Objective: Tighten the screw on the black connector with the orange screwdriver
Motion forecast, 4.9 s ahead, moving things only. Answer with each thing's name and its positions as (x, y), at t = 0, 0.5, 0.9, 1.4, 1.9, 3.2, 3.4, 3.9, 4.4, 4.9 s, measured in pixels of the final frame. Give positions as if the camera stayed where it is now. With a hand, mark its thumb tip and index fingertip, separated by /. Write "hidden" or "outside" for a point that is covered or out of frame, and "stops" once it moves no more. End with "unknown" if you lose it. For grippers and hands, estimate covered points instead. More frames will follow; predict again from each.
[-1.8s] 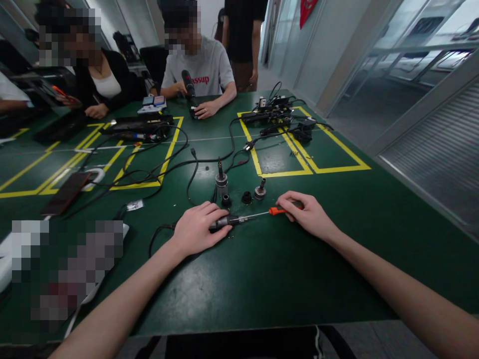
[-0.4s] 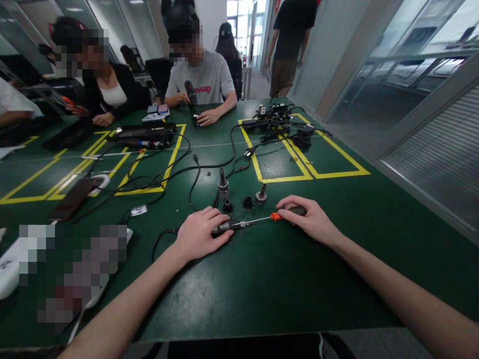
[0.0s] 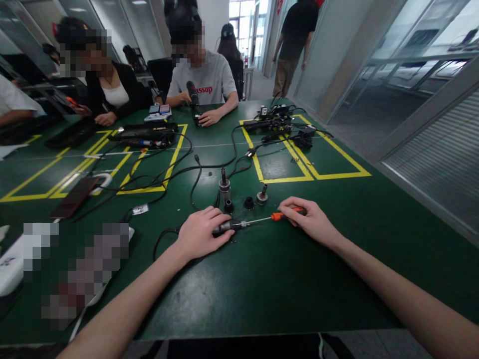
right hand: (277, 207)/(278, 215) (277, 212)/(277, 214) (275, 214)/(276, 216) (276, 213)/(276, 215) (276, 215)/(275, 213) (275, 213)/(274, 224) (275, 217)/(274, 218) (275, 214)/(273, 211) (275, 212)/(276, 213) (276, 212)/(278, 218)

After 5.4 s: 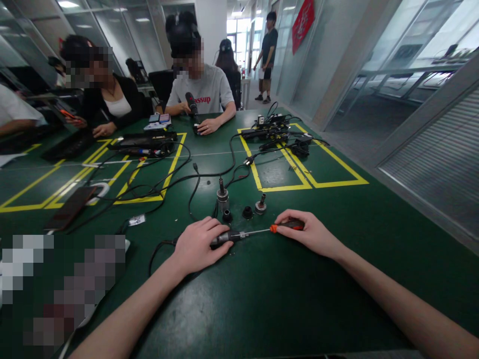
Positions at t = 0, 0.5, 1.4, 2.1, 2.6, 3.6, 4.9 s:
right hand: (273, 227)/(274, 228) (273, 228)/(273, 234) (274, 231)/(271, 233) (274, 226)/(271, 235) (275, 220)/(273, 230) (276, 220)/(275, 226) (276, 216)/(274, 227)

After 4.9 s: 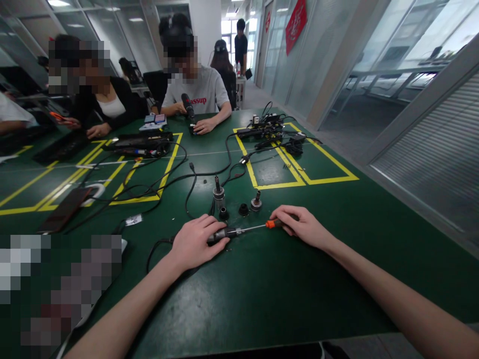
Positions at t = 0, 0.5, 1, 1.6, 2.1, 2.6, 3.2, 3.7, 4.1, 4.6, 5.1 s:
right hand: (271, 212)/(270, 224) (271, 213)/(271, 222) (271, 212)/(269, 221) (270, 214)/(268, 223) (269, 212)/(269, 221) (270, 211)/(270, 221) (270, 218)/(269, 215) (270, 218)/(271, 214) (271, 216)/(272, 212) (270, 215)/(271, 218) (273, 209)/(270, 217)

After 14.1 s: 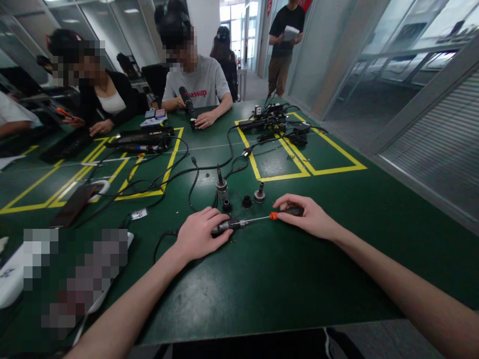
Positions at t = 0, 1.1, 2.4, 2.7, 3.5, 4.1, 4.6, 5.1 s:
right hand: (273, 215)/(272, 211) (275, 209)/(272, 210) (275, 210)/(274, 208) (275, 206)/(280, 218) (275, 208)/(279, 214) (276, 204)/(280, 217) (274, 204)/(277, 215) (275, 207)/(275, 215)

